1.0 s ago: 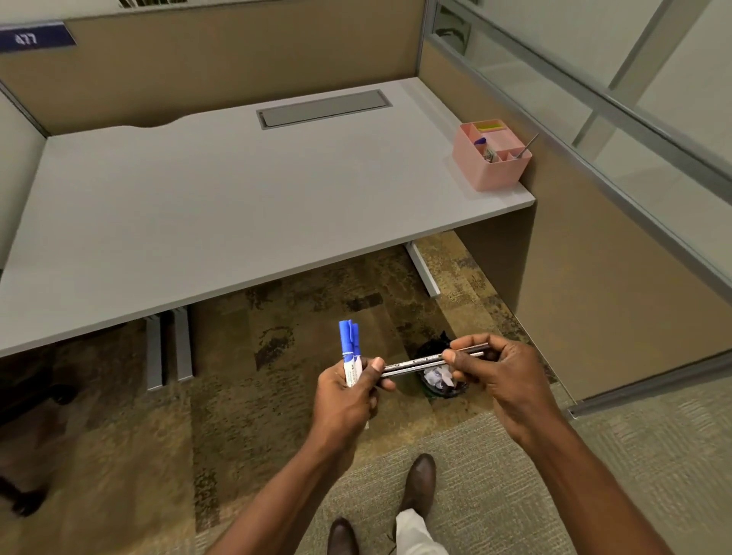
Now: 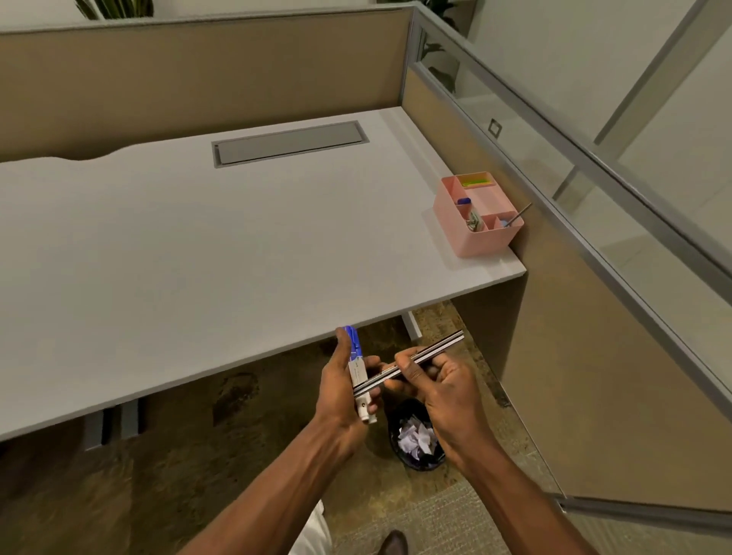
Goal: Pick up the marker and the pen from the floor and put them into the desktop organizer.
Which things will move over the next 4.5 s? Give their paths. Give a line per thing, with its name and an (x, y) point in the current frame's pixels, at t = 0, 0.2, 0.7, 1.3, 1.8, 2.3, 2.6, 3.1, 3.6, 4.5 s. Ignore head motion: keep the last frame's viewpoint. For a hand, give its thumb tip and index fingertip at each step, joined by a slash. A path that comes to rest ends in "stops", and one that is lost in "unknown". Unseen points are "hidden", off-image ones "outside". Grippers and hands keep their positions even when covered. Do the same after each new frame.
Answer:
blue-capped white markers: (358, 372) (344, 320) (356, 231) (428, 177) (465, 160) (471, 165) (465, 177) (463, 183) (460, 190) (461, 196)
black and silver striped pens: (409, 363) (394, 312) (438, 242) (508, 201) (518, 201) (504, 219) (504, 224) (504, 222) (506, 217) (503, 203)
left hand: (346, 327)/(380, 364) (340, 289)/(367, 318) (363, 220)/(372, 230) (432, 169)/(436, 170) (470, 154)/(468, 153) (473, 164)/(471, 162) (466, 177)/(466, 174) (464, 183)/(463, 175) (465, 195)/(461, 184) (465, 202)/(465, 189)
right hand: (403, 358)/(400, 356) (387, 304)/(384, 306) (435, 236)/(432, 242) (500, 196)/(507, 206) (510, 197)/(523, 202) (489, 215)/(508, 216) (491, 223)/(509, 224) (491, 222)/(508, 222) (500, 219)/(509, 217) (498, 193)/(511, 193)

